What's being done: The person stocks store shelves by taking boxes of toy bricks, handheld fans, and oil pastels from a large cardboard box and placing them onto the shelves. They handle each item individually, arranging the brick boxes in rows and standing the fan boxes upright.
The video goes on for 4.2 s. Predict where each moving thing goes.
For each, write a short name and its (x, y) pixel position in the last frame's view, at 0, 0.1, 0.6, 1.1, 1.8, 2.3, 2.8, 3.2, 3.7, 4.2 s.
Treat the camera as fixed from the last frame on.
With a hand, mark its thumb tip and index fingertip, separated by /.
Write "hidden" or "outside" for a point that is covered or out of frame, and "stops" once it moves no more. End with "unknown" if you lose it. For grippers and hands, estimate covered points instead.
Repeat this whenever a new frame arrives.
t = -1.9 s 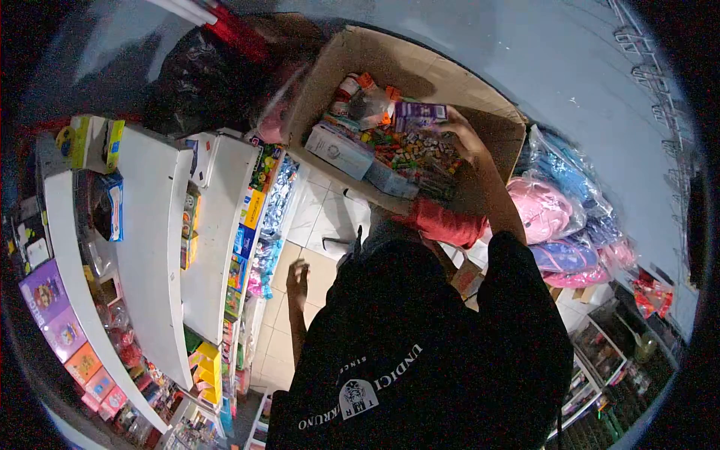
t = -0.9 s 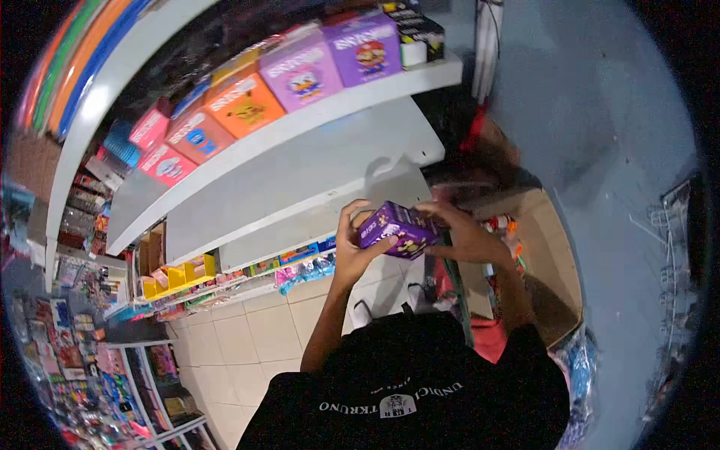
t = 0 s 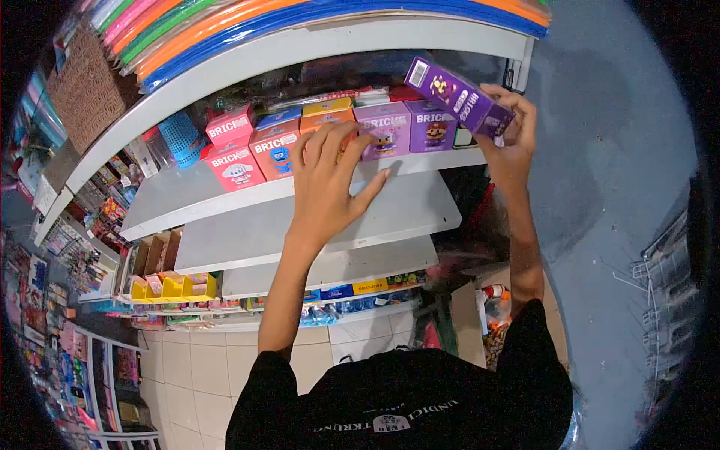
dark purple Bricks box: (458, 97) (452, 89) (427, 74) (422, 76) (421, 85) stops
white handheld fan box: (479, 312) (479, 312) (479, 312) (479, 312) (479, 312) (479, 312) (479, 312) (479, 312) (477, 309) (503, 327)
left hand: (381, 175)/(369, 139) (383, 166)/(372, 130) (419, 146)/(416, 113) (433, 136)/(427, 109) (428, 136)/(429, 110) (430, 137)/(429, 108) (392, 248)/(384, 229) (332, 382)/(326, 374) (366, 348)/(362, 346) (363, 370)/(358, 369)
right hand: (469, 127)/(498, 100) (462, 114)/(489, 88) (442, 88)/(450, 56) (430, 88)/(426, 48) (434, 88)/(424, 70) (433, 91)/(421, 71) (515, 205)/(516, 178) (497, 328)/(498, 323) (477, 325)/(487, 309) (510, 335)/(512, 330)

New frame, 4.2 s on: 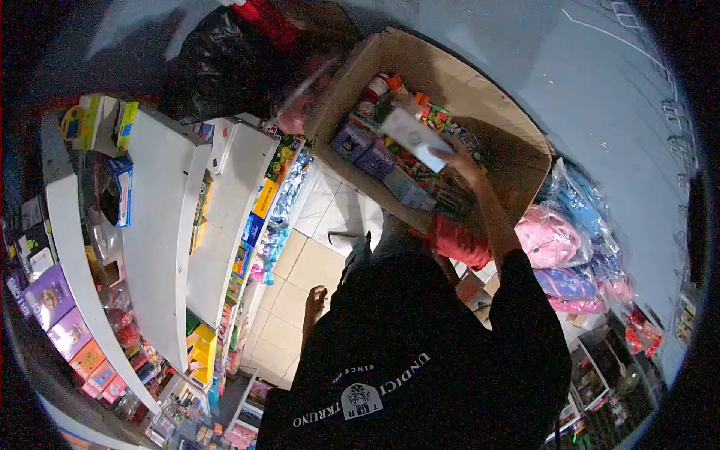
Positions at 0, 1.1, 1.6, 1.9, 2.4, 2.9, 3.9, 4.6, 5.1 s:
white handheld fan box: (416, 139) (457, 144) stops
lavender Kuromi Bricks box: (351, 142) (351, 142) (347, 145) (353, 148) (324, 196) (221, 332) (126, 407) (126, 404) (124, 401)
lavender Kuromi Bricks box: (377, 161) (376, 162) (350, 134) (354, 135) (333, 171) (220, 287) (127, 449) (106, 401) (118, 416)
left hand: (325, 289)/(323, 287) (337, 296)/(335, 291) (339, 293)/(338, 290) (338, 294)/(338, 292) (288, 247)/(278, 223) (221, 352)/(195, 333) (132, 415)/(120, 415) (133, 412)/(124, 411) (136, 409)/(111, 409)
right hand: (431, 154)/(434, 134) (386, 162)/(382, 144) (352, 148)/(361, 121) (356, 145)/(366, 113) (343, 195)/(337, 151) (223, 293)/(209, 254) (133, 447)/outside (110, 406)/(99, 400) (124, 418)/(111, 414)

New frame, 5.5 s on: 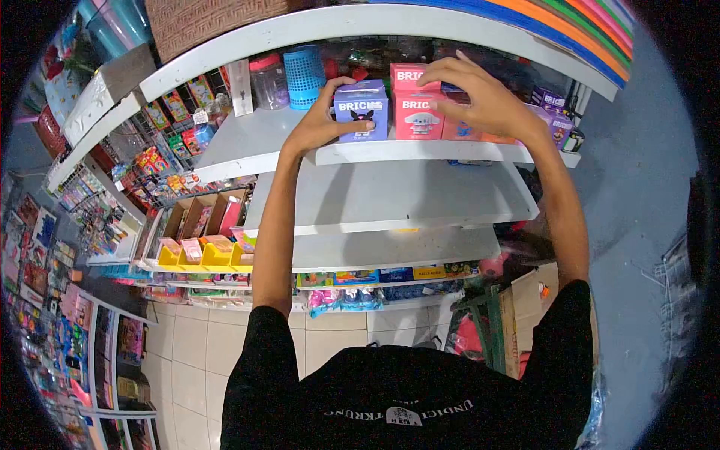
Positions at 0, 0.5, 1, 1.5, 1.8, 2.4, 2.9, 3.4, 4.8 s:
left hand: (372, 130)/(355, 85) (380, 130)/(360, 85) (381, 132)/(361, 86) (384, 137)/(357, 79) (381, 128)/(336, 68) (367, 321)/(352, 304) (383, 334)/(376, 322) (421, 343)/(413, 338) (419, 356)/(409, 354)
right hand: (438, 105)/(428, 82) (469, 115)/(463, 99) (458, 131)/(453, 114) (459, 136)/(455, 119) (474, 141)/(471, 120) (497, 319)/(499, 314) (559, 327)/(558, 323) (514, 318)/(522, 313) (537, 302)/(544, 296)

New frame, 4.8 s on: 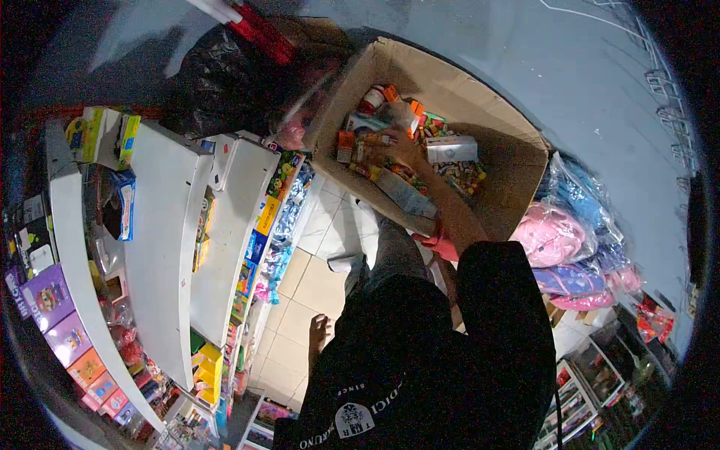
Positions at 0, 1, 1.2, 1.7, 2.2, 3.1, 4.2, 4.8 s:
teal Bricks box: hidden (295, 224) (270, 266) (231, 356) (233, 400) (213, 431) (119, 428) (115, 421)
brown Bricks box: (372, 148) (352, 211) (348, 195) (238, 294) (212, 374) (195, 402) (141, 436) (130, 409)
left hand: (326, 317)/(323, 314) (280, 234)/(279, 221) (253, 274)/(258, 258) (223, 360)/(221, 343) (234, 401)/(218, 382) (214, 432)/(195, 419) (128, 438)/(118, 432) (139, 433)/(115, 424)
right hand: (374, 154)/(379, 131) (363, 211)/(355, 186) (361, 211)/(350, 193) (246, 307)/(234, 282) (225, 386)/(205, 368) (194, 418)/(177, 406) outside (139, 434)/(129, 440)

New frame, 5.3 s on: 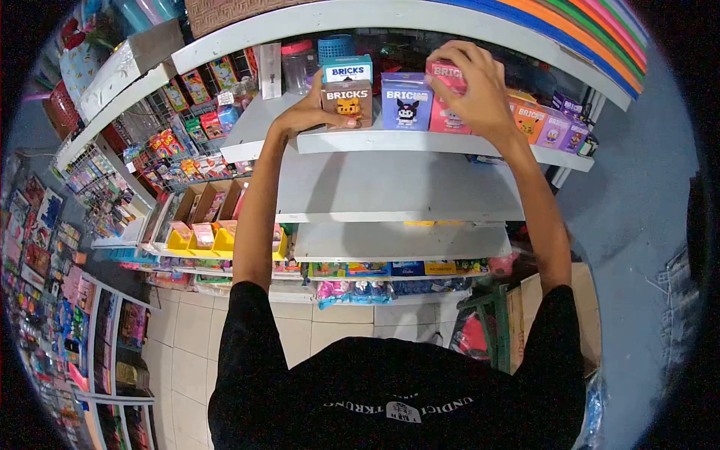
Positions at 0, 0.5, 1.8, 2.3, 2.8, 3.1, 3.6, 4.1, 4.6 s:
white handheld fan box: hidden hidden hidden hidden (528, 328) (528, 328) (529, 327) (551, 327) (552, 318)
left hand: (353, 128)/(323, 74) (356, 130)/(324, 75) (362, 126)/(318, 56) (387, 280)/(372, 259) (413, 336)/(410, 329) (428, 328)/(419, 327) (444, 338)/(433, 337) (444, 342)/(435, 339) (443, 344)/(433, 343)
right hand: (436, 83)/(438, 61) (458, 100)/(461, 81) (446, 181)/(451, 164) (523, 326)/(527, 317) (549, 360)/(554, 356) (527, 365)/(531, 361) (522, 333)/(523, 333) (543, 335)/(537, 337) (522, 343)/(523, 343)

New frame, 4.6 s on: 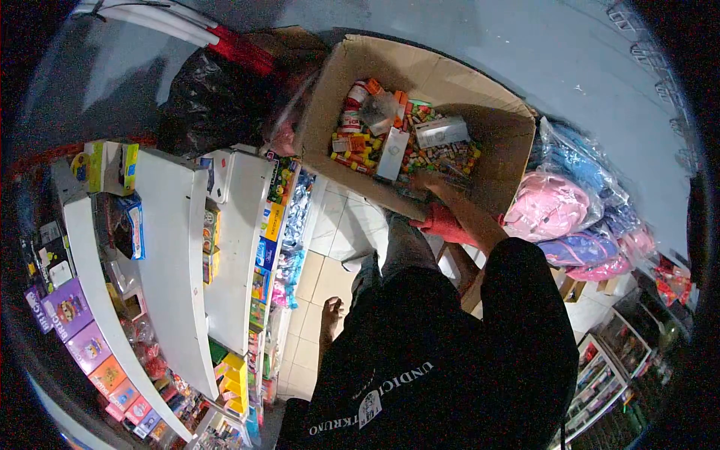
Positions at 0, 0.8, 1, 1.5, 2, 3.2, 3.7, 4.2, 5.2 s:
light blue Bricks box: (412, 191) (328, 204) (257, 257) (197, 367) outside (74, 403) (70, 397) (69, 391) (73, 386)
left hand: (339, 300)/(337, 298) (324, 240)/(293, 213) (265, 272)/(231, 249) (218, 359)/(186, 348) (135, 417)/(126, 428) (100, 388)/(85, 397) (97, 382)/(83, 385) (98, 383)/(86, 385) (97, 383)/(76, 390)
right hand: (404, 188)/(408, 175) (354, 174)/(331, 183) (276, 233)/(263, 217) (207, 364)/(178, 351) unknown

